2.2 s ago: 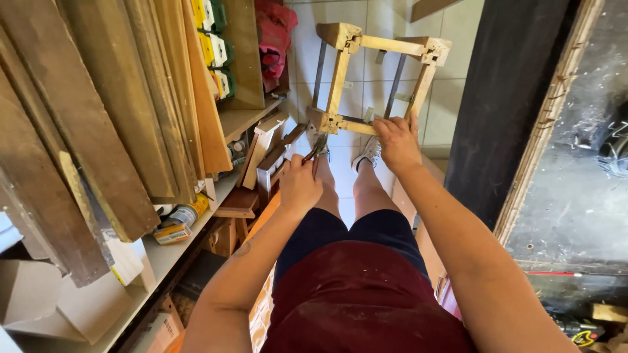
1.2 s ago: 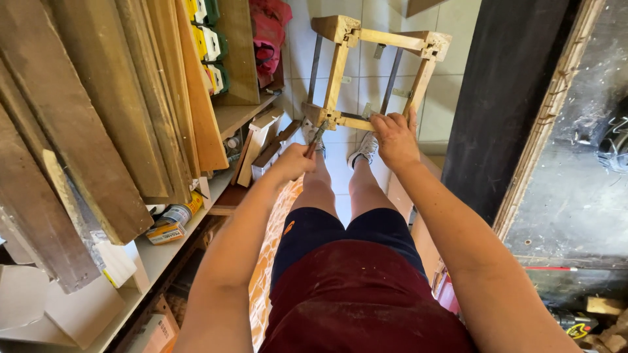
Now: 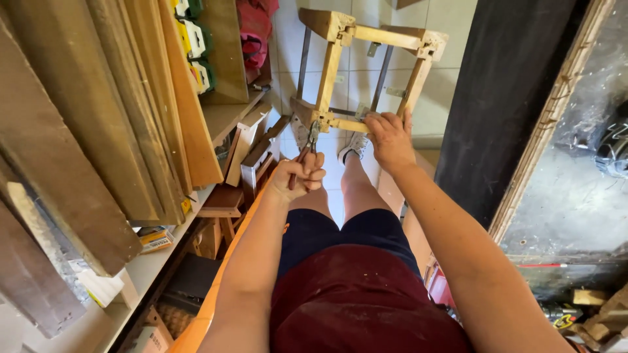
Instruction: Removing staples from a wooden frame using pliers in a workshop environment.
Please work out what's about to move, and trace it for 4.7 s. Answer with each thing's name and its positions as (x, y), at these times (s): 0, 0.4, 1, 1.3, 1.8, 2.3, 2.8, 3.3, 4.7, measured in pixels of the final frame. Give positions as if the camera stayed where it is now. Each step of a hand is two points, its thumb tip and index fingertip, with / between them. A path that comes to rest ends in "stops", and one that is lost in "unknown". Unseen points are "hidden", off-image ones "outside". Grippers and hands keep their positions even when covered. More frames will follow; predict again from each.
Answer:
wooden stool frame: (369, 75) (365, 79) (376, 86) (376, 86) (376, 86) (365, 83) (360, 81) (361, 80) (355, 79)
red-handled pliers: (310, 145) (311, 151) (369, 187) (384, 192) (314, 165) (295, 145) (306, 142) (306, 147) (397, 214)
left hand: (307, 176)/(305, 171) (318, 177)/(315, 182) (366, 224)/(362, 225) (382, 237)/(393, 227) (321, 196)/(319, 195) (294, 173)/(295, 158) (300, 172)/(300, 167) (307, 179)/(309, 172) (379, 255)/(388, 238)
right hand: (366, 134)/(365, 119) (363, 137)/(360, 123) (382, 173)/(379, 170) (537, 156)/(530, 157) outside (377, 148)/(376, 125) (381, 136)/(365, 124) (384, 136)/(367, 127) (445, 206)/(449, 211)

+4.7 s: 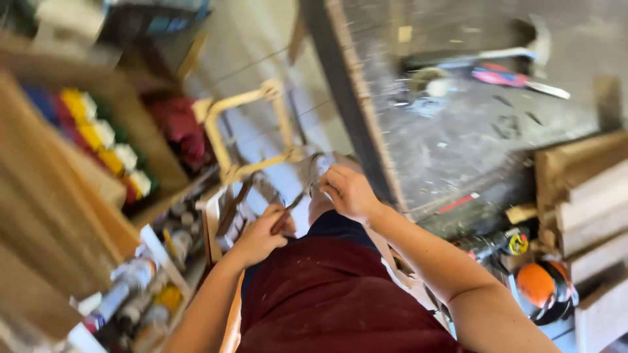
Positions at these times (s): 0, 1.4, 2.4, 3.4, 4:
wooden stool frame: (250, 132) (250, 132) (255, 127) (254, 118) (254, 119)
red-handled pliers: (291, 208) hidden (341, 43) stops
right hand: (319, 186)/(324, 188) (373, 173)/(376, 169) (278, 135)/(284, 127) (292, 104)/(281, 126) (293, 105)/(284, 125)

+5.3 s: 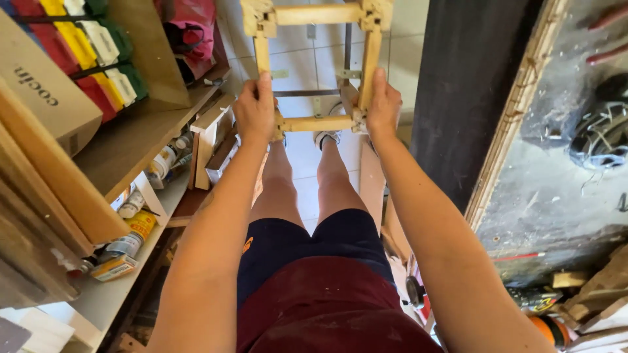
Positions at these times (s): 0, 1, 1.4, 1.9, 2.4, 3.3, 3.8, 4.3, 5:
left hand: (267, 75)/(270, 93) (262, 73)/(270, 93) (262, 73)/(270, 93) (263, 73)/(271, 92) (263, 73)/(271, 92) (244, 104)/(243, 105) (265, 179)/(257, 177) outside outside
right hand: (379, 68)/(362, 95) (384, 67)/(362, 98) (382, 68)/(366, 99) (383, 67)/(372, 97) (384, 69)/(361, 93) (403, 100)/(383, 99) (375, 188)/(375, 184) (384, 241)/(381, 237) (566, 184)/(581, 182)

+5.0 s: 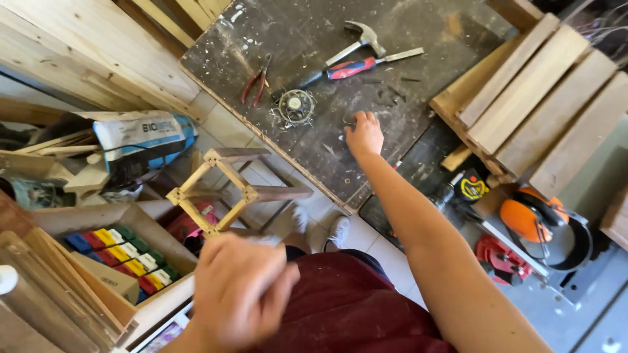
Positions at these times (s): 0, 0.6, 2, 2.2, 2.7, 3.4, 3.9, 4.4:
round metal magnet holding staples: (295, 107) (295, 107) (329, 122) (415, 175) (567, 337) (564, 333) (558, 322) (551, 310)
left hand: (295, 271)/(272, 295) (268, 200)/(269, 188) (298, 111)/(301, 112) (351, 134)/(357, 137) (360, 191)/(357, 192) (331, 192)/(326, 192) (335, 112)/(337, 100) (383, 107)/(389, 82)
right hand: (348, 129)/(352, 122) (314, 106)/(320, 106) (334, 125)/(339, 129) (421, 182)/(421, 176) outside/(574, 344) (572, 336)/(564, 339) (546, 279)/(555, 284) (404, 108)/(414, 80)

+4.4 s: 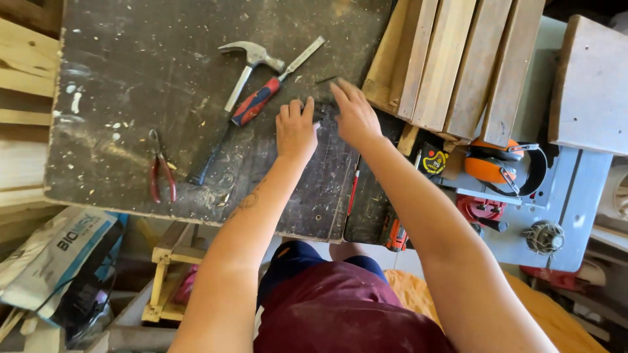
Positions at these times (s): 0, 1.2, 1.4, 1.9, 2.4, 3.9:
red-handled pliers: (160, 169) (160, 169) (160, 169) (160, 169) (160, 169) (358, 148)
claw hammer: (231, 106) (231, 106) (237, 97) (266, 109) (285, 133) (285, 133)
chisel with red and blue handle: (273, 85) (273, 85) (275, 86) (293, 87) (312, 97) (312, 97)
bunch of dark screws: hidden (329, 162) (335, 164) (326, 174) stops
left hand: (315, 126)/(308, 100) (311, 157)/(311, 143) (256, 126)/(234, 104) (288, 136)/(266, 124) (239, 154)/(208, 143) (230, 335)/(234, 331)
right hand: (338, 122)/(334, 88) (337, 170)/(335, 157) (336, 171)/(336, 158) (326, 178)/(322, 167) (321, 179)/(319, 170) (347, 177)/(368, 161)

